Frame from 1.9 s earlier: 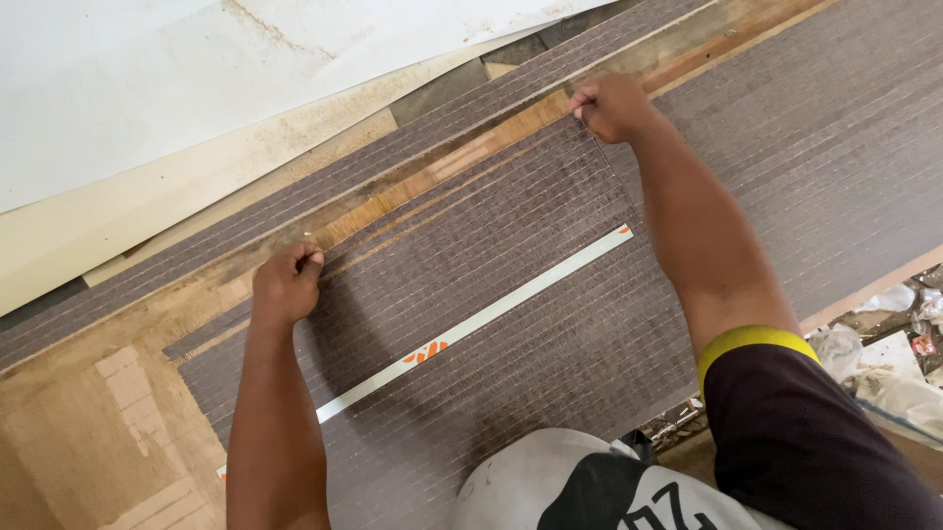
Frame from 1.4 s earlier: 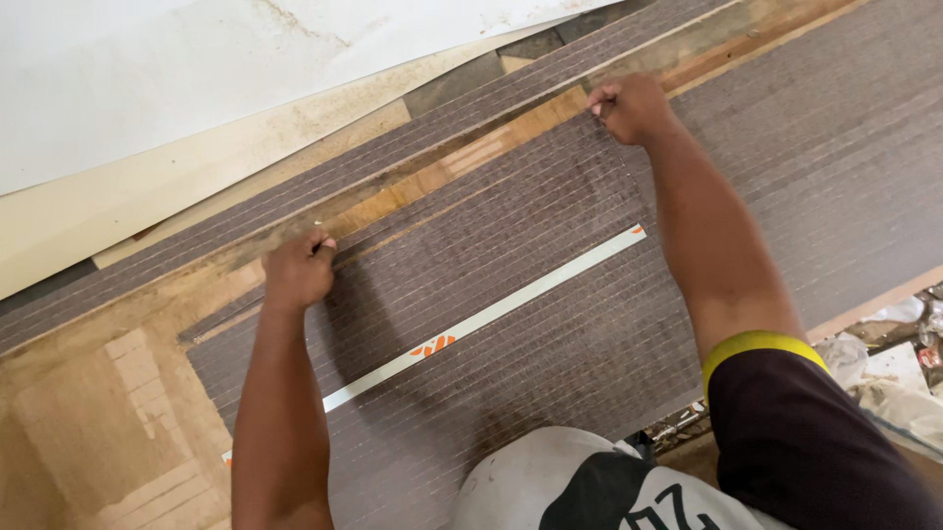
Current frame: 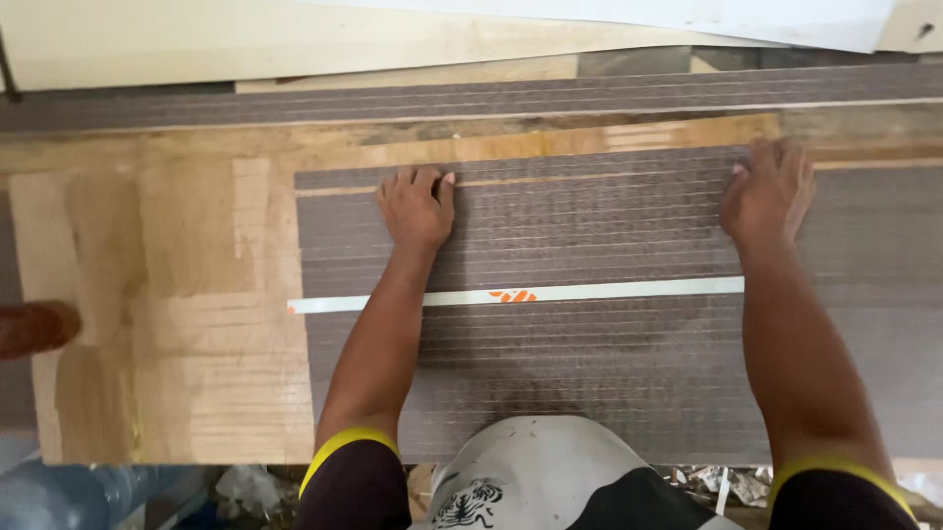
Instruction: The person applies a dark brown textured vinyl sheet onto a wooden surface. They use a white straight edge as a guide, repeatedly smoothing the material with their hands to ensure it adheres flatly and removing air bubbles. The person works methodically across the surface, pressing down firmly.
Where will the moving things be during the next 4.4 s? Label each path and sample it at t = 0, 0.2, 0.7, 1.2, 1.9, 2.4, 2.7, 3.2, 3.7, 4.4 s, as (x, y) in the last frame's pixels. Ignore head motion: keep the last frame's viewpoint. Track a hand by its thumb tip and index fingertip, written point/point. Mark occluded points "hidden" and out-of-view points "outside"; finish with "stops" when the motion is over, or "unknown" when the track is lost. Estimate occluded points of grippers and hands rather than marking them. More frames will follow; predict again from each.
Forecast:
left hand: (449, 184)/(437, 177) (442, 191)/(430, 179) (444, 190)/(436, 175) (453, 185)/(435, 181) (444, 183)/(438, 179) (428, 189)/(413, 175) (390, 198)/(335, 188) (391, 197)/(331, 192) (371, 194)/(323, 188) (380, 185)/(364, 179)
right hand: (741, 170)/(747, 162) (654, 186)/(657, 185) (581, 176)/(586, 169) (575, 176)/(584, 169) (577, 177)/(582, 173) (626, 180)/(651, 161) (659, 196)/(687, 176) (689, 178)/(720, 162) (741, 157)/(772, 146) (746, 157)/(765, 146)

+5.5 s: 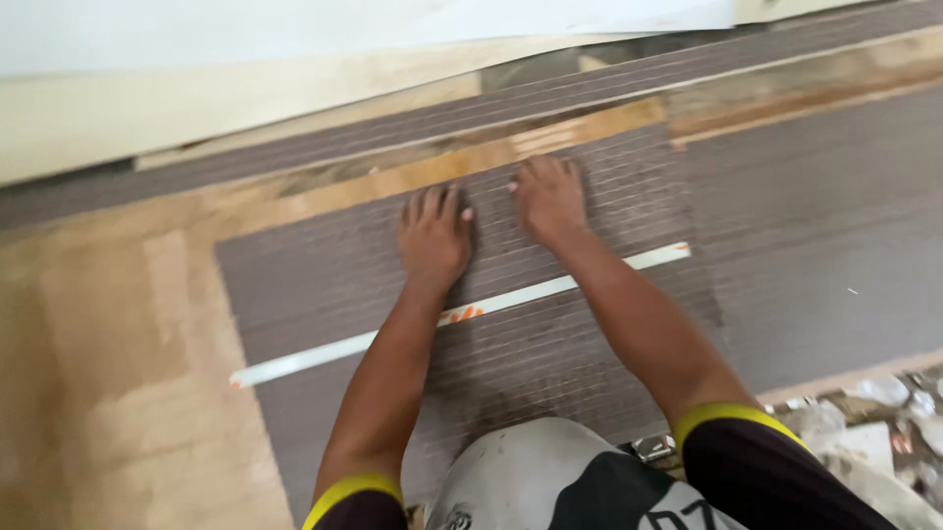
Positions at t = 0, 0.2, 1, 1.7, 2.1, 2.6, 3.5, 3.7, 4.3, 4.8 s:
narrow brown vinyl strip with white and orange backing: (467, 312) (467, 312) (467, 312) (455, 330) (479, 343) (487, 358) (491, 331) (494, 324) (457, 310) (446, 244)
left hand: (467, 209)/(457, 185) (469, 211)/(454, 187) (410, 265)/(386, 244) (393, 361)/(386, 354) (420, 385)/(419, 387) (435, 398)/(429, 403) (406, 389)/(404, 364) (408, 387)/(404, 366) (390, 373)/(385, 361) (352, 285)/(334, 271)
right hand: (516, 181)/(521, 174) (575, 156)/(592, 141) (648, 224)/(650, 208) (679, 253)/(681, 232) (679, 228)/(690, 214) (660, 224)/(665, 212) (685, 218)/(684, 194) (686, 214)/(690, 196) (669, 202)/(667, 189) (670, 205)/(672, 184)

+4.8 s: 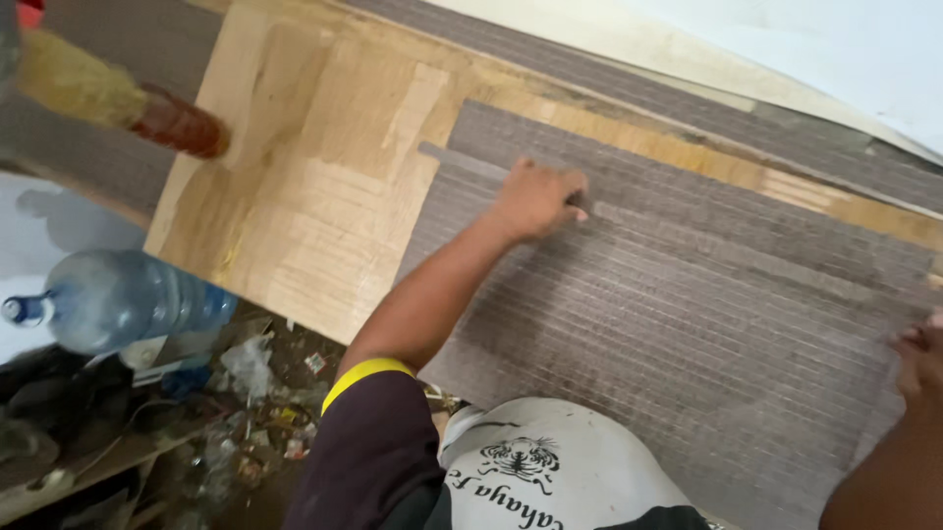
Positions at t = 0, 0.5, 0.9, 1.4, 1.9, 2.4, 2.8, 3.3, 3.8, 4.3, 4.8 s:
narrow brown vinyl strip with white and orange backing: (656, 236) (668, 223) (674, 188) (673, 182) (674, 180) (672, 176) (676, 178) (686, 176) (673, 175) (681, 176) (681, 177)
left hand: (585, 218)/(575, 198) (564, 191)/(569, 176) (559, 166)/(560, 152) (559, 163)/(557, 149) (559, 156)/(555, 146) (560, 152)/(555, 145) (564, 152)/(557, 147) (569, 140)/(570, 137) (569, 148)/(564, 135) (589, 152)/(587, 140) (627, 189)/(621, 162)
right hand: (895, 335)/(918, 315) (913, 314)/(921, 306) (928, 258)/(936, 255) outside outside outside outside outside outside (928, 247)/(940, 234) (863, 241)/(922, 227)

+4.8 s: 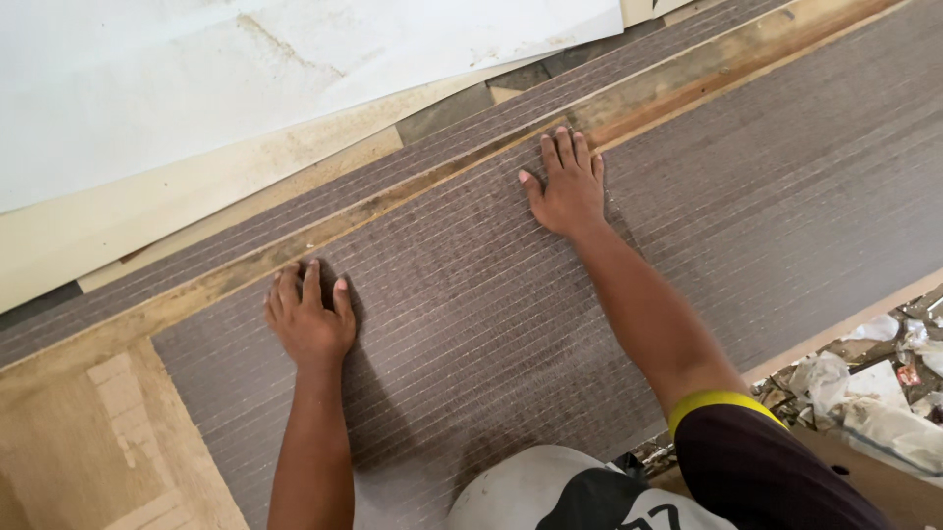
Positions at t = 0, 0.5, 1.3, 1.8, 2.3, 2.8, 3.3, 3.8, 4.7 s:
left hand: (340, 280)/(316, 265) (348, 283)/(315, 260) (340, 294)/(309, 271) (266, 313)/(209, 313) (255, 319)/(207, 321) (258, 321)/(195, 324) (263, 322)/(199, 322) (274, 326)/(192, 323) (382, 279)/(350, 247)
right hand: (522, 177)/(546, 139) (518, 177)/(532, 140) (522, 185)/(523, 155) (496, 201)/(522, 149) (497, 201)/(522, 151) (511, 206)/(527, 154) (504, 211)/(540, 153) (506, 212)/(527, 155) (383, 287)/(375, 244)

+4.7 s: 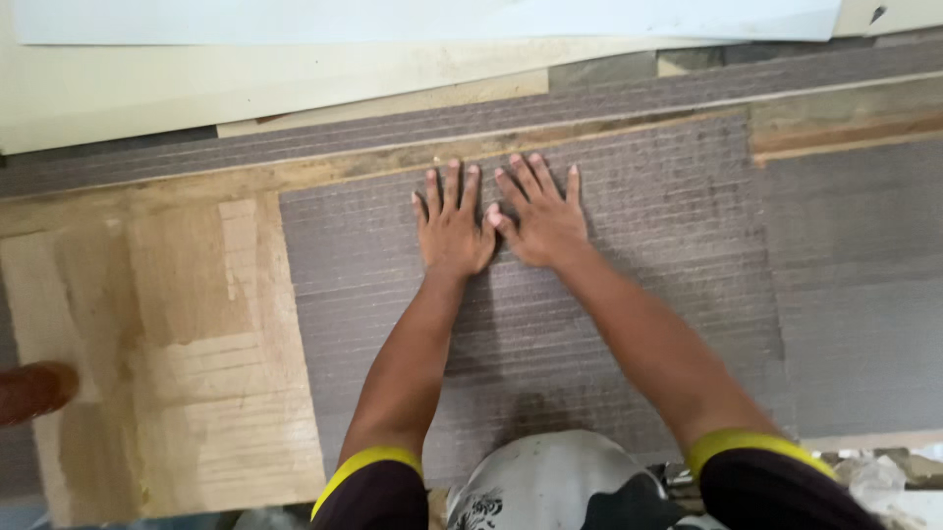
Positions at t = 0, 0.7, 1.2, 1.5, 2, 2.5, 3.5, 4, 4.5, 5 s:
left hand: (496, 211)/(475, 170) (467, 237)/(426, 198) (444, 310)/(391, 274) (440, 361)/(387, 325) (446, 454)/(392, 410) (483, 411)/(434, 369) (571, 445)/(553, 410) (729, 476)/(742, 424) (713, 461)/(735, 419) (730, 457)/(739, 416)
right hand: (494, 219)/(498, 176) (651, 205)/(691, 157) (667, 306)/(716, 260) (672, 367)/(724, 322) (699, 454)/(759, 427) (636, 422)/(677, 372) (709, 471)/(737, 432) (738, 474)/(759, 428) (733, 454)/(770, 407) (739, 491)/(770, 449)

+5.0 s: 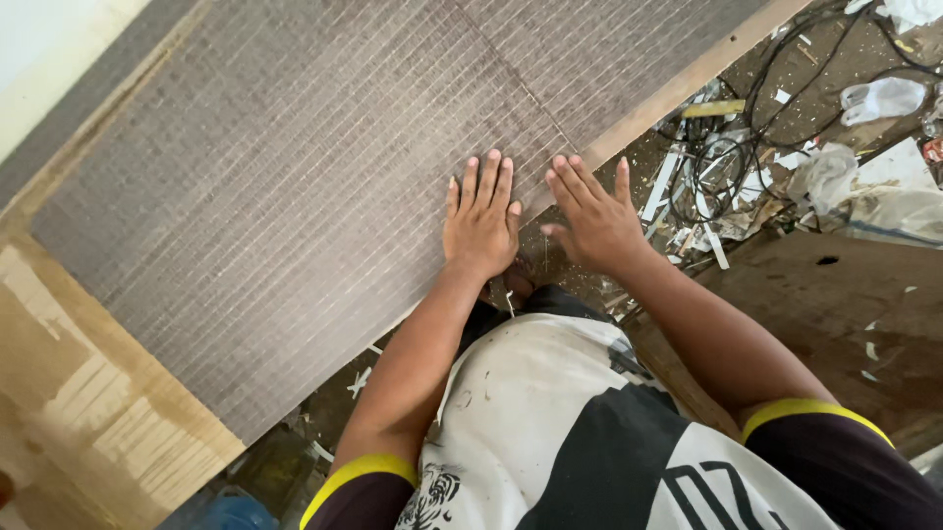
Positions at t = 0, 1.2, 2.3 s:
left hand: (517, 203)/(507, 162) (418, 208)/(365, 173) (350, 325)/(298, 311)
right hand: (539, 227)/(551, 173) (458, 169)/(484, 98) (465, 163)/(478, 104)

